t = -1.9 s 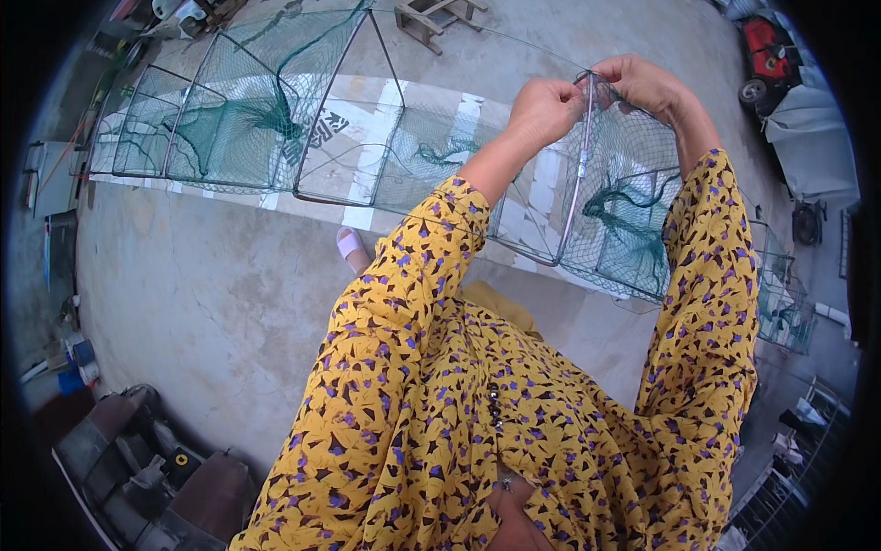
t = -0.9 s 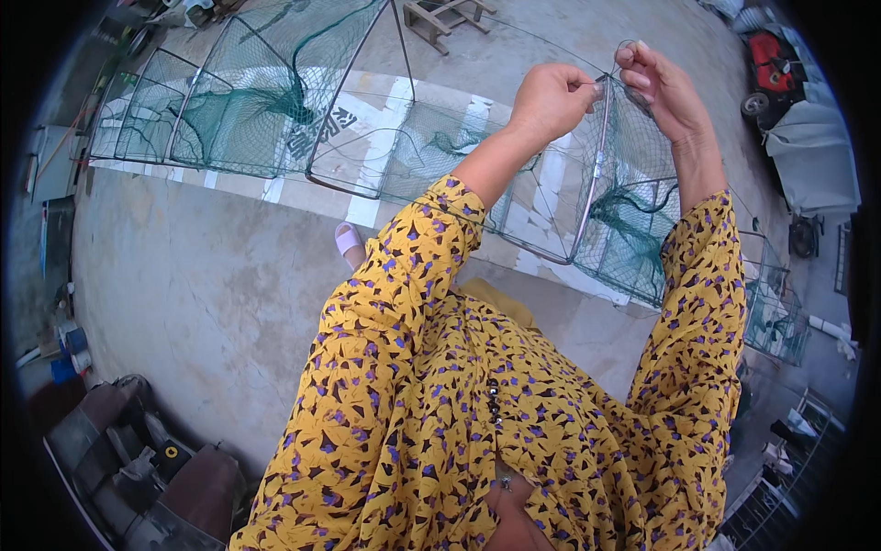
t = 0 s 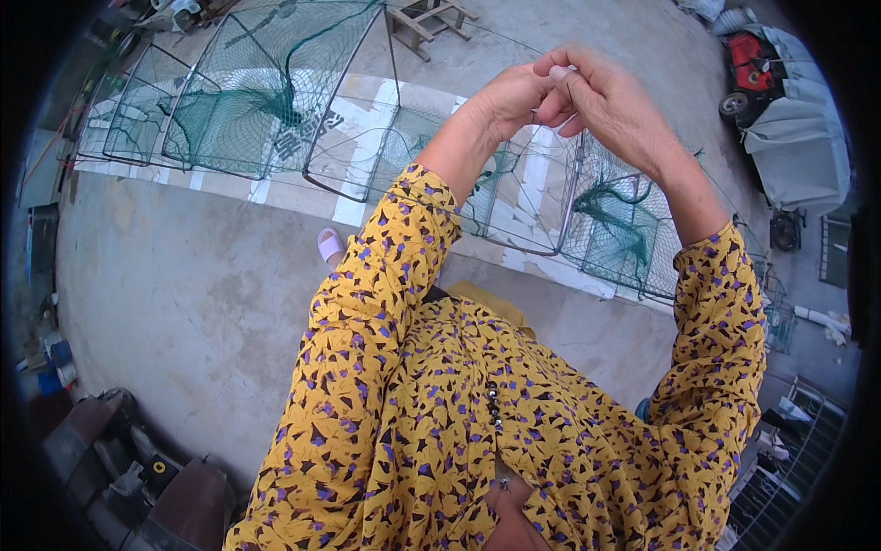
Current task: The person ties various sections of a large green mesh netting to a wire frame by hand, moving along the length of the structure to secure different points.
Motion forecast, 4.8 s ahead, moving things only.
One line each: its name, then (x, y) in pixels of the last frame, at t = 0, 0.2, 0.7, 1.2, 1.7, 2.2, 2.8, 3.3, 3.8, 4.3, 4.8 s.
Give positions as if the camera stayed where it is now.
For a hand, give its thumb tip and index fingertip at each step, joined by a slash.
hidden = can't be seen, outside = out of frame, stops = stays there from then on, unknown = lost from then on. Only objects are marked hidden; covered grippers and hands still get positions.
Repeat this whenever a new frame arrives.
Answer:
thin green twine: (556, 83) (582, 80) (565, 92) (559, 87) (563, 92) (584, 66) (606, 69) (563, 103) (559, 84) (559, 91) (605, 80)
left hand: (568, 82)/(575, 86) (568, 76)/(571, 84) (563, 74)/(572, 91) (556, 72)/(569, 91) (560, 82)/(571, 96) (579, 70)/(592, 70) (579, 86)/(591, 80) (567, 82)/(572, 94) (553, 77)/(560, 89) (553, 80)/(558, 88) (575, 95)/(590, 85)
right hand: (558, 81)/(544, 74) (592, 78)/(597, 72) (583, 95)/(580, 88) (578, 88)/(573, 89) (579, 94)/(579, 87) (602, 61)/(601, 55) (649, 54)/(649, 47) (575, 112)/(569, 105) (579, 101)/(573, 97) (581, 95)/(576, 93) (638, 71)/(647, 71)

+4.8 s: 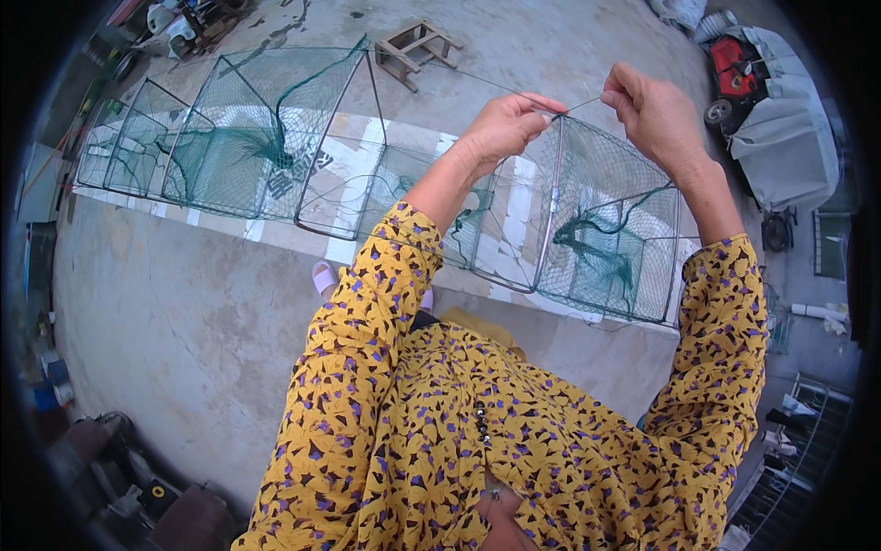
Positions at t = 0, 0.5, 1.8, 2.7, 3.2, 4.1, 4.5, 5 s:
thin green twine: (578, 106) (474, 112) (412, 142) (478, 142) (428, 172) (418, 176) (412, 169) (413, 139)
left hand: (550, 124)/(565, 112) (483, 109)/(482, 103) (425, 156)/(410, 148) (404, 157)/(402, 159) (412, 165)/(397, 170) (412, 169)/(412, 173) (409, 176)/(408, 168) (417, 169)/(409, 158)
right hand: (608, 93)/(617, 92) (560, 98)/(560, 84) (429, 144)/(425, 123) (609, 112)/(610, 125) (441, 176)/(444, 174) (427, 170)/(428, 160) (422, 173)/(423, 161) (414, 118)/(421, 113)

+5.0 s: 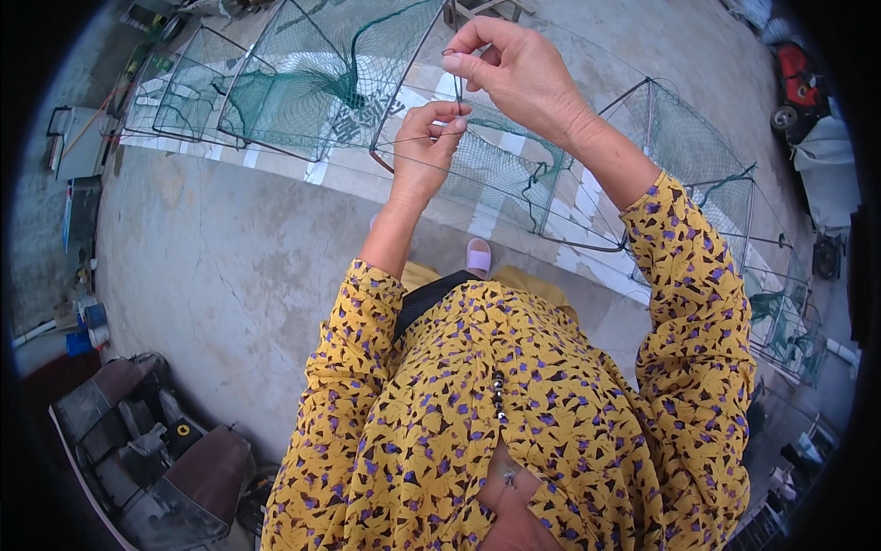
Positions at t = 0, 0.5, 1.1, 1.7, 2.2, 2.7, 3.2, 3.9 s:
thin green twine: (458, 91) (480, 87) (441, 118) (447, 129) (438, 118) (487, 120) (499, 113) (503, 93)
left hand: (465, 123)/(458, 113) (453, 116)/(452, 114) (439, 114)/(442, 111) (436, 116)/(434, 112) (437, 124)/(435, 123) (460, 121)/(459, 122) (450, 114)/(456, 106) (462, 139)/(455, 131)
right hand: (455, 67)/(464, 64) (502, 60)/(510, 73) (450, 105)/(464, 105) (453, 152)/(454, 140) (445, 117)/(450, 109) (507, 116)/(530, 113) (548, 106)/(566, 104) (592, 51)/(612, 56)

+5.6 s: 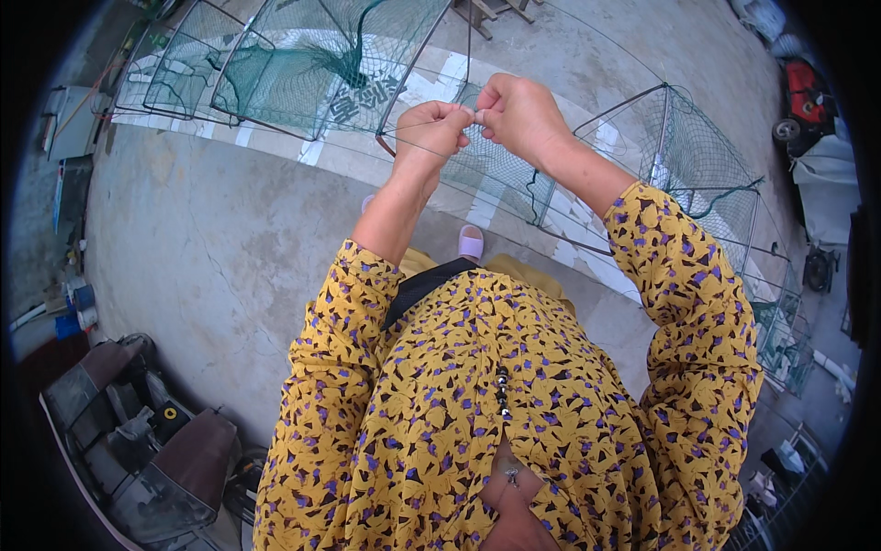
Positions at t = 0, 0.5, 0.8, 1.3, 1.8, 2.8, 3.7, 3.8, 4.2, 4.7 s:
thin green twine: (475, 118) (461, 103) (462, 96) (473, 97) (470, 93) (469, 106) (436, 121) (443, 103) (457, 64) (520, 82)
left hand: (469, 110)/(472, 115) (459, 97)/(460, 102) (455, 92)/(459, 95) (478, 111)/(478, 113) (463, 100)/(468, 97) (469, 112)/(466, 111) (474, 124)/(471, 123) (474, 121)/(471, 118) (478, 131)/(460, 106) (508, 284)/(519, 258)
right hand: (478, 116)/(486, 110) (480, 112)/(479, 104) (471, 98)/(480, 102) (476, 62)/(478, 83) (484, 82)/(484, 89) (471, 101)/(479, 111) (347, 70)/(362, 79) (352, 45)/(364, 54) outside/(414, 1) (531, 93)/(525, 106)

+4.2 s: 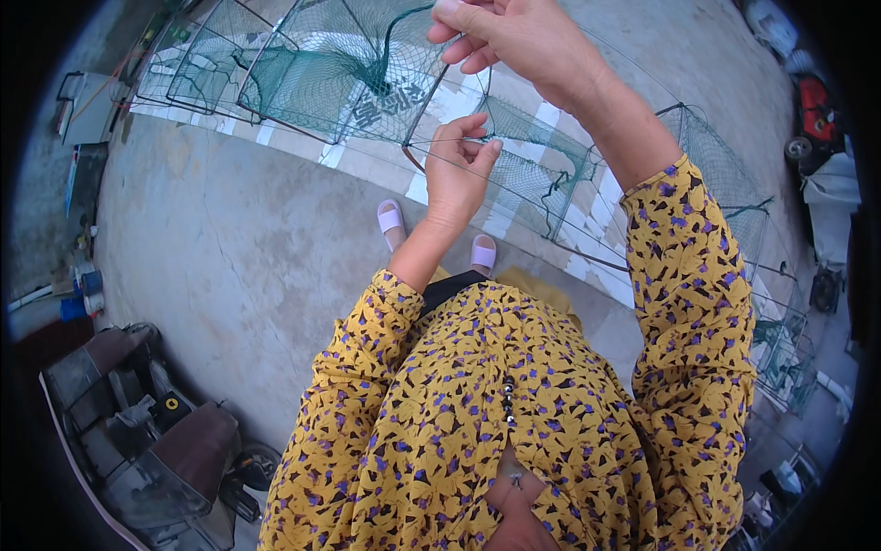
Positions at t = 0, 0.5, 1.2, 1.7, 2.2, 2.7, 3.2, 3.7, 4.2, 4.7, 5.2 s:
thin green twine: (482, 85) (540, 101) (561, 84) (557, 60) (591, 38) (599, 62) (601, 92) (535, 92) (537, 89) (579, 85) (560, 89)
green mesh trap with wire frame: (515, 168) (515, 168) (558, 204) (560, 198) (575, 202) (570, 198) (561, 196) (559, 192) (561, 193) (561, 197) (570, 197)
left hand: (497, 146)/(480, 120) (518, 298)/(530, 273) (561, 52)/(564, 58) (551, 34)/(543, 39) (574, 15)/(577, 14) (572, 61)/(569, 58) (540, 66)/(560, 67) (530, 69)/(556, 68) (532, 64)/(557, 66) (532, 67)/(558, 68) (541, 67)/(565, 69)
right hand: (441, 4)/(443, 20) (550, 113)/(543, 124) (557, 88)/(535, 92) (559, 86)/(550, 84) (595, 41)/(586, 49) (639, 41)/(621, 51) (639, 87)/(628, 90) (527, 108)/(529, 111) (520, 105)/(534, 100) (595, 104)/(600, 100) (562, 103)/(566, 100)

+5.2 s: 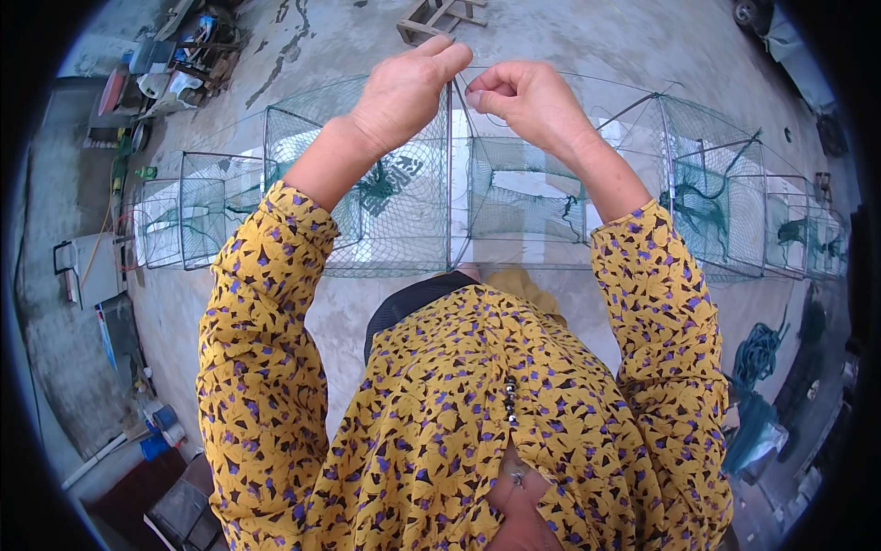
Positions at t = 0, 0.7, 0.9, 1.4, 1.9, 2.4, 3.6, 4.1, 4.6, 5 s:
thin green twine: (467, 85) (468, 85) (461, 95) (456, 87) (472, 75) (468, 84) (465, 83) (480, 55) (451, 32) (482, 17)
left hand: (438, 77)/(459, 66) (439, 76)/(457, 64) (442, 76)/(459, 63) (439, 72)/(458, 57) (441, 69)/(462, 57) (442, 68)/(462, 56) (447, 70)/(463, 58) (456, 63)/(462, 58) (461, 51)/(458, 56) (472, 45)/(471, 40)
right hand: (476, 97)/(481, 91) (469, 95)/(471, 110) (462, 101)/(461, 109) (457, 97)/(458, 98) (481, 82)/(481, 88) (475, 89)/(478, 88) (465, 97)/(471, 99) (499, 41)/(499, 48) outside/(436, 1) outside

